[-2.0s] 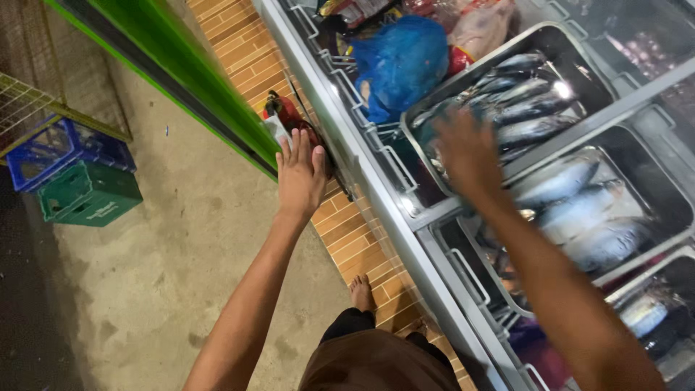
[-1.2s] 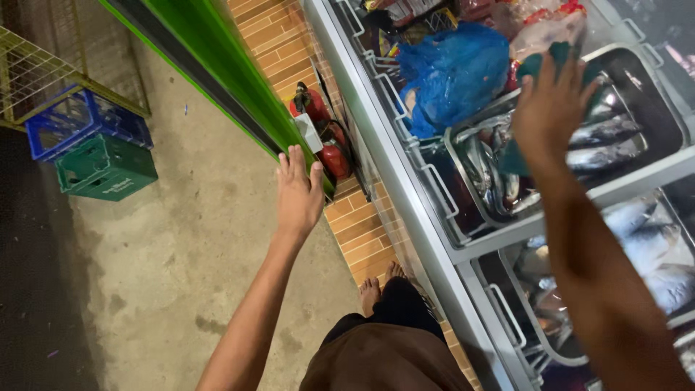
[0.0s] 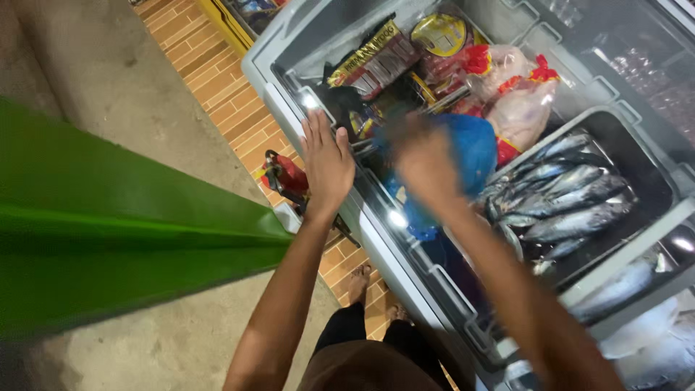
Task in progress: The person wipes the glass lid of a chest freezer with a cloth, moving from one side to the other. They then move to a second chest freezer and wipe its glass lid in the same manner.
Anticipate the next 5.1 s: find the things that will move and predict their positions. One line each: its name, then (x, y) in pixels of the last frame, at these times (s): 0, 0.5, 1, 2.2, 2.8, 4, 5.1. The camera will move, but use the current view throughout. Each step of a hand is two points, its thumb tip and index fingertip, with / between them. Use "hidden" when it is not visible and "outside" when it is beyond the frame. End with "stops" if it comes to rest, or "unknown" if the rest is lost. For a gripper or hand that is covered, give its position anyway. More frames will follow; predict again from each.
teal cleaning cloth: (410, 136) (359, 139) (394, 82) (587, 94) (583, 208) outside (688, 324)
left hand: (342, 130)/(319, 111) (311, 100)/(291, 83) (308, 109)/(291, 91) (347, 108)/(325, 89) (577, 123)/(566, 81) (644, 148)/(630, 108) (657, 332)/(646, 278)
right hand: (401, 151)/(396, 132) (345, 161)/(339, 140) (371, 99)/(371, 80) (560, 76)/(574, 52) (549, 198)/(562, 177) outside (645, 315)/outside

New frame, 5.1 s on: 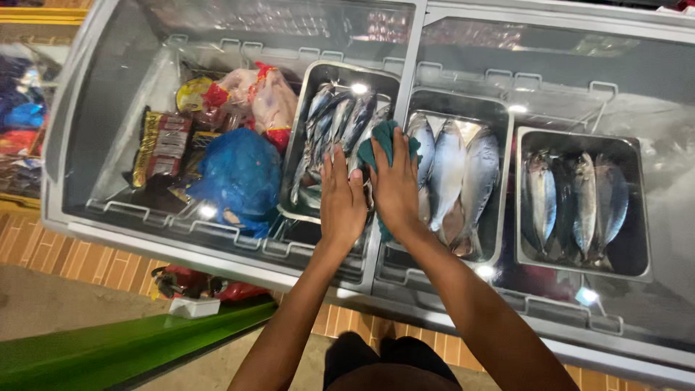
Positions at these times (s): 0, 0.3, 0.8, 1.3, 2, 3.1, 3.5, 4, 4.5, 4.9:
teal cleaning cloth: (389, 154) (383, 193) (378, 297) outside (471, 346) outside outside outside outside outside
left hand: (357, 172)/(338, 148) (345, 220)/(326, 193) (347, 316)/(336, 280) (350, 336)/(344, 303) (357, 328)/(351, 301) (678, 371)/(663, 331) (687, 370)/(669, 329) (679, 365)/(660, 324) (681, 368)/(662, 328) (681, 373)/(660, 329)
right hand: (371, 168)/(375, 137) (361, 206)/(368, 178) (367, 324)/(360, 296) (553, 390)/(577, 383) (447, 364)/(460, 340) outside outside outside outside outside

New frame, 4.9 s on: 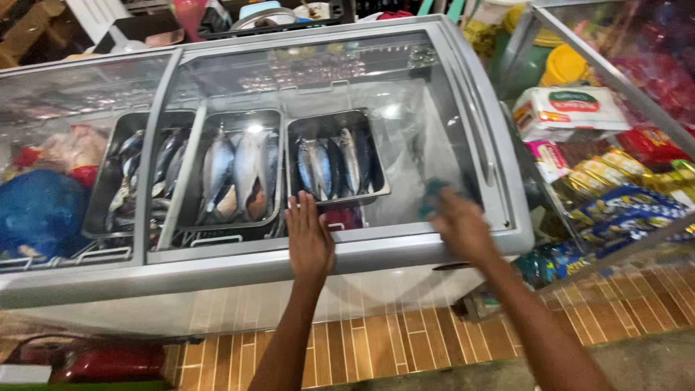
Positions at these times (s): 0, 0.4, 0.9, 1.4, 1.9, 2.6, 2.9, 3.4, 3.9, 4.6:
teal cleaning cloth: (437, 199) (409, 155) (393, 143) (214, 183) (172, 184) (160, 204) (139, 184) (135, 217) (146, 174) (155, 116)
left hand: (324, 215)/(309, 195) (322, 216)/(305, 194) (227, 216)/(209, 196) (155, 213)/(129, 197) (136, 210)/(119, 197) (113, 213)/(95, 200) (113, 217)/(100, 205) (87, 228)/(73, 214) (86, 246)/(82, 228) (17, 195)/(12, 184)
right hand: (433, 219)/(432, 199) (402, 176)/(407, 159) (387, 161)/(393, 144) (192, 203)/(189, 180) (155, 196)/(156, 178) (141, 214)/(129, 200) (131, 207)/(111, 192) (111, 247)/(102, 213) (125, 185)/(119, 158) (133, 125)/(135, 103)

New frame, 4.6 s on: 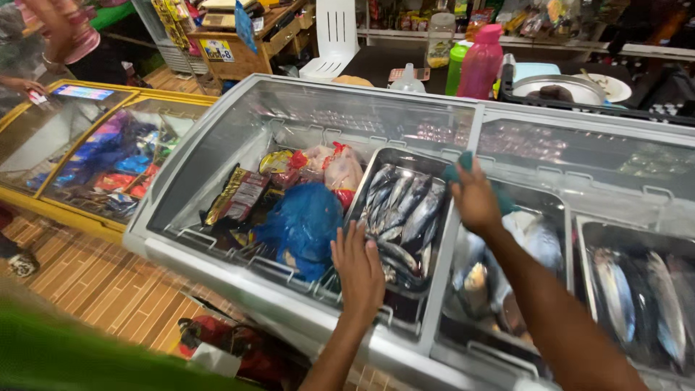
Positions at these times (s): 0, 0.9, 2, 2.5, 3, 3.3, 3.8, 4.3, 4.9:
teal cleaning cloth: (476, 184) (472, 136) (329, 192) (357, 132) (257, 173) (237, 182) (410, 120) (378, 153) (446, 142)
left hand: (370, 243)/(360, 225) (331, 185)/(317, 176) (257, 169)/(247, 167) (234, 156)/(228, 155) (217, 155)/(211, 152) (211, 161)/(201, 159) (249, 157)/(244, 153) (284, 166)/(273, 161) (278, 177)/(261, 169)
right hand: (451, 186)/(458, 163) (449, 141)/(447, 127) (317, 205)/(322, 185) (330, 142)/(337, 126) (235, 159)/(237, 154) (205, 189)/(194, 177) (391, 120)/(400, 112) (355, 158)/(365, 137) (421, 142)/(432, 124)

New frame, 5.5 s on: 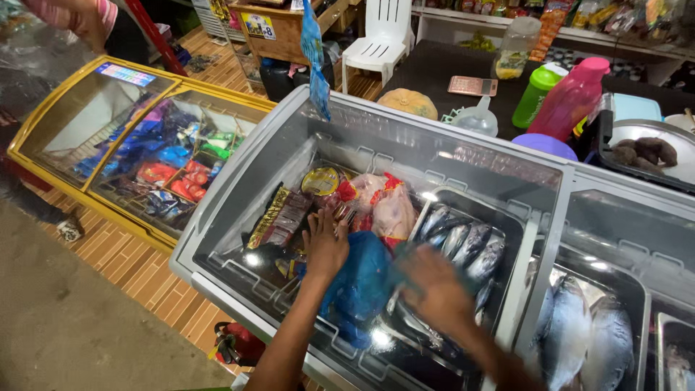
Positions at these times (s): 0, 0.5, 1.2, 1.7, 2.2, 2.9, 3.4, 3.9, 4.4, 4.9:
teal cleaning cloth: (429, 272) (462, 219) (519, 223) (509, 223) (321, 281) (284, 287) (424, 194) (475, 269) (476, 343) (656, 309)
left hand: (343, 223)/(325, 208) (336, 224)/(319, 212) (356, 213)/(343, 200) (329, 210)/(317, 198) (308, 208)/(298, 199) (244, 240)/(236, 236) (276, 250)/(267, 239) (351, 247)/(338, 232) (405, 268)/(391, 250) (434, 285)/(418, 263)
right hand: (403, 294)/(399, 259) (434, 221)/(446, 200) (487, 213)/(499, 195) (478, 218)/(487, 197) (313, 306)/(309, 284) (274, 306)/(264, 285) (404, 198)/(415, 178) (459, 288)/(453, 257) (455, 366)/(447, 330) (639, 306)/(642, 286)

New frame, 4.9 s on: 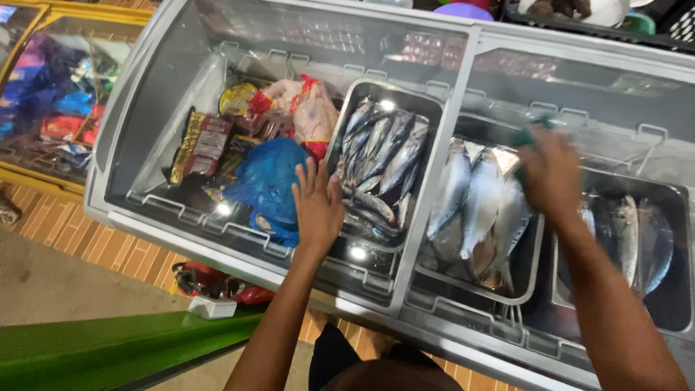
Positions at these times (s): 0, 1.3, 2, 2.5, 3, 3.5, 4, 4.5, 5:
teal cleaning cloth: (541, 152) (548, 265) outside outside outside outside outside outside outside
left hand: (335, 179)/(321, 162) (510, 215)/(499, 182) (675, 263)/(663, 223) outside outside outside outside outside outside
right hand: (526, 154)/(531, 134) (528, 287)/(535, 254) (679, 340)/outside outside outside outside outside outside outside

